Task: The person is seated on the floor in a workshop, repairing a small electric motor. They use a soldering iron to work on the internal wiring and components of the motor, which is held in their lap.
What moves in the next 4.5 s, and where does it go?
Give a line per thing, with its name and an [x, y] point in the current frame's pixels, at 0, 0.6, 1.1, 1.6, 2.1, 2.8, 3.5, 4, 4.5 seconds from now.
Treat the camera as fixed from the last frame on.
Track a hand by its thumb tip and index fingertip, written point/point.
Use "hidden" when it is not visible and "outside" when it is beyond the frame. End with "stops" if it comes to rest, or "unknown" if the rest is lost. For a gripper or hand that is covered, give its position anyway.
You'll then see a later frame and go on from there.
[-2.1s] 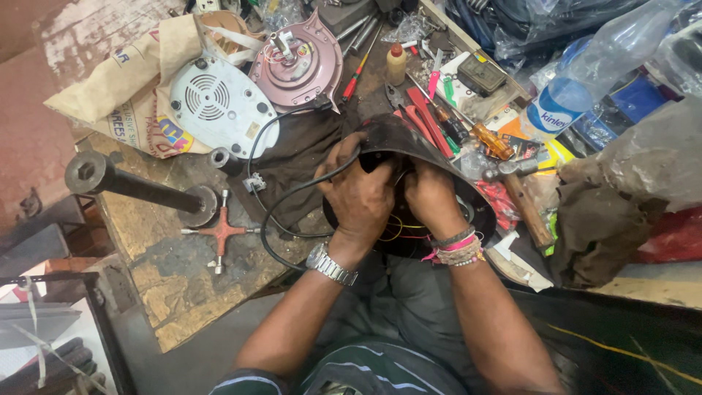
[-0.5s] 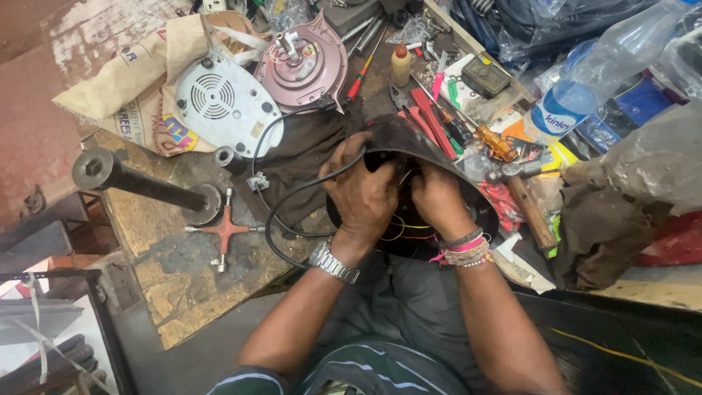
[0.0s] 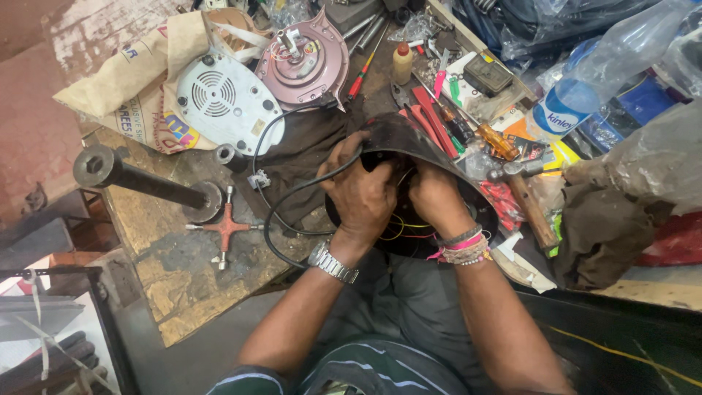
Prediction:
right hand: [419, 177]/[412, 150] [421, 176]/[416, 152] [421, 175]/[416, 151] [420, 175]/[417, 152] [420, 176]/[416, 153] [413, 168]/[404, 134] [415, 179]/[413, 149] [416, 172]/[410, 143] [416, 176]/[410, 150]

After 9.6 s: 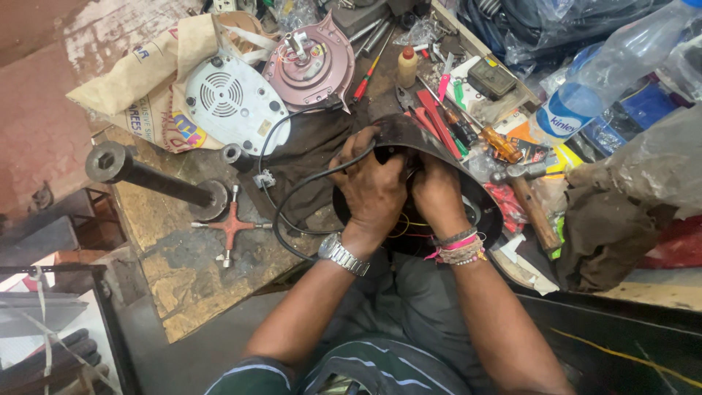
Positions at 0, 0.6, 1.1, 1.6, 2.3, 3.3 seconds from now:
right hand: [424, 170]/[418, 143] [422, 172]/[419, 149] [420, 170]/[419, 147] [420, 173]/[418, 147] [420, 170]/[416, 148] [411, 166]/[415, 150]

